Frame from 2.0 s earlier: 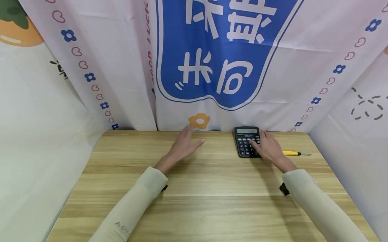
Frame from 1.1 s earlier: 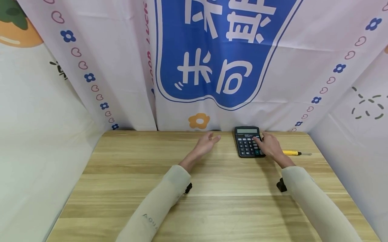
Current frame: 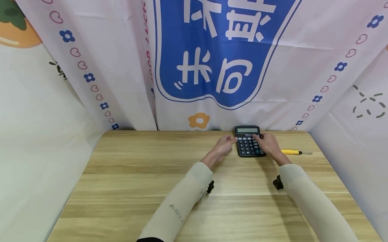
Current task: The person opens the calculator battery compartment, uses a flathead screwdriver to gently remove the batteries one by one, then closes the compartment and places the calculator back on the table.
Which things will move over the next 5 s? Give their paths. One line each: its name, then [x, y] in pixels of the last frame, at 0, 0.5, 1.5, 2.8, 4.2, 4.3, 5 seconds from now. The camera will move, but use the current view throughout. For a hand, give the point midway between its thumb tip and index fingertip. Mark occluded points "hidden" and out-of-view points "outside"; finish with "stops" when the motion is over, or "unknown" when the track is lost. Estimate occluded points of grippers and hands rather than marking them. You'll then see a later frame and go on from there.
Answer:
black desktop calculator: [249, 141] [249, 141] [250, 142] [240, 138] [220, 143] [218, 143] [210, 150]
left hand: [228, 136] [234, 138] [235, 139] [224, 136] [203, 140] [202, 140] [194, 147]
right hand: [251, 136] [252, 135] [252, 137] [244, 135] [224, 139] [222, 139] [215, 146]

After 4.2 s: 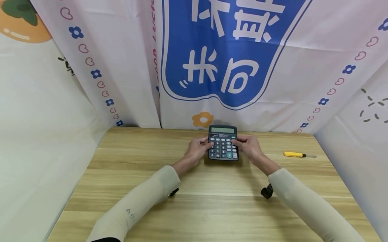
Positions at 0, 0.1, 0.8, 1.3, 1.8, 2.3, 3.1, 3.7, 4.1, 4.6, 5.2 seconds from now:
black desktop calculator: [223, 143] [221, 143] [214, 149] [210, 155] [208, 158] stops
left hand: [207, 139] [205, 140] [197, 146] [193, 151] [191, 156] [191, 156] [191, 160] [195, 157] [202, 165] [204, 170] [204, 170]
right hand: [227, 139] [226, 139] [219, 146] [215, 151] [213, 153] [212, 155] [216, 150] [216, 144] [215, 142] [211, 142] [210, 144]

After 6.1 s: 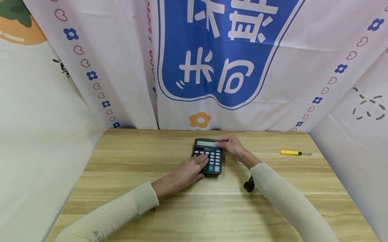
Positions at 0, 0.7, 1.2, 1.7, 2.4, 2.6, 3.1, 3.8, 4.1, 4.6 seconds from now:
black desktop calculator: [207, 157] [207, 151] [209, 147] [211, 141] [207, 137] [206, 137] [207, 140] [209, 147] [210, 150] [211, 155]
left hand: [201, 167] [198, 159] [197, 155] [196, 148] [195, 142] [195, 141] [195, 147] [196, 147] [195, 153] [194, 160]
right hand: [210, 142] [212, 140] [213, 137] [215, 130] [214, 127] [214, 129] [215, 128] [212, 130] [208, 132] [203, 136]

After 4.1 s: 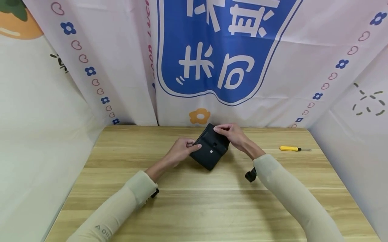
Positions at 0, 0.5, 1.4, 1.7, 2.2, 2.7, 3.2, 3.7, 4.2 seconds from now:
black desktop calculator: [210, 147] [211, 151] [210, 156] [210, 158] stops
small black battery cover: [216, 139] [214, 142] [209, 146] [210, 148] stops
left hand: [195, 149] [194, 156] [193, 163] [192, 164] [191, 165] [191, 165] [189, 163] [193, 151] [198, 151]
right hand: [208, 129] [203, 133] [197, 139] [198, 140] [198, 142] [198, 143] [200, 141] [200, 142] [202, 149]

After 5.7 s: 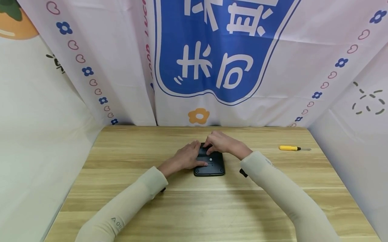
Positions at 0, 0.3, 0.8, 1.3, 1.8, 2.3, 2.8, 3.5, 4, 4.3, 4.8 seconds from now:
small black battery cover: [206, 149] [206, 149] [207, 149] [207, 148] [207, 148] [207, 147] [207, 145] [209, 141] [212, 141] [214, 140] [218, 136]
right hand: [199, 151] [200, 151] [200, 152] [203, 152] [202, 152] [201, 151] [200, 149] [203, 142] [205, 138] [208, 136] [213, 133]

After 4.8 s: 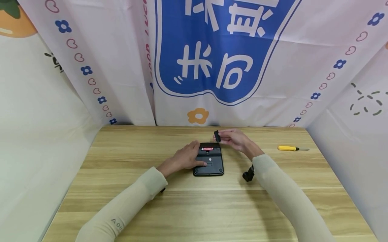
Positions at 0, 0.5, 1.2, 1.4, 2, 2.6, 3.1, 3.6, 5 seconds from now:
small black battery cover: [217, 136] [224, 134] [232, 133] [234, 132] [242, 131] [251, 130] [258, 129] [258, 130] [255, 132]
right hand: [213, 133] [219, 131] [228, 129] [230, 128] [237, 128] [246, 127] [253, 126] [252, 127] [247, 133]

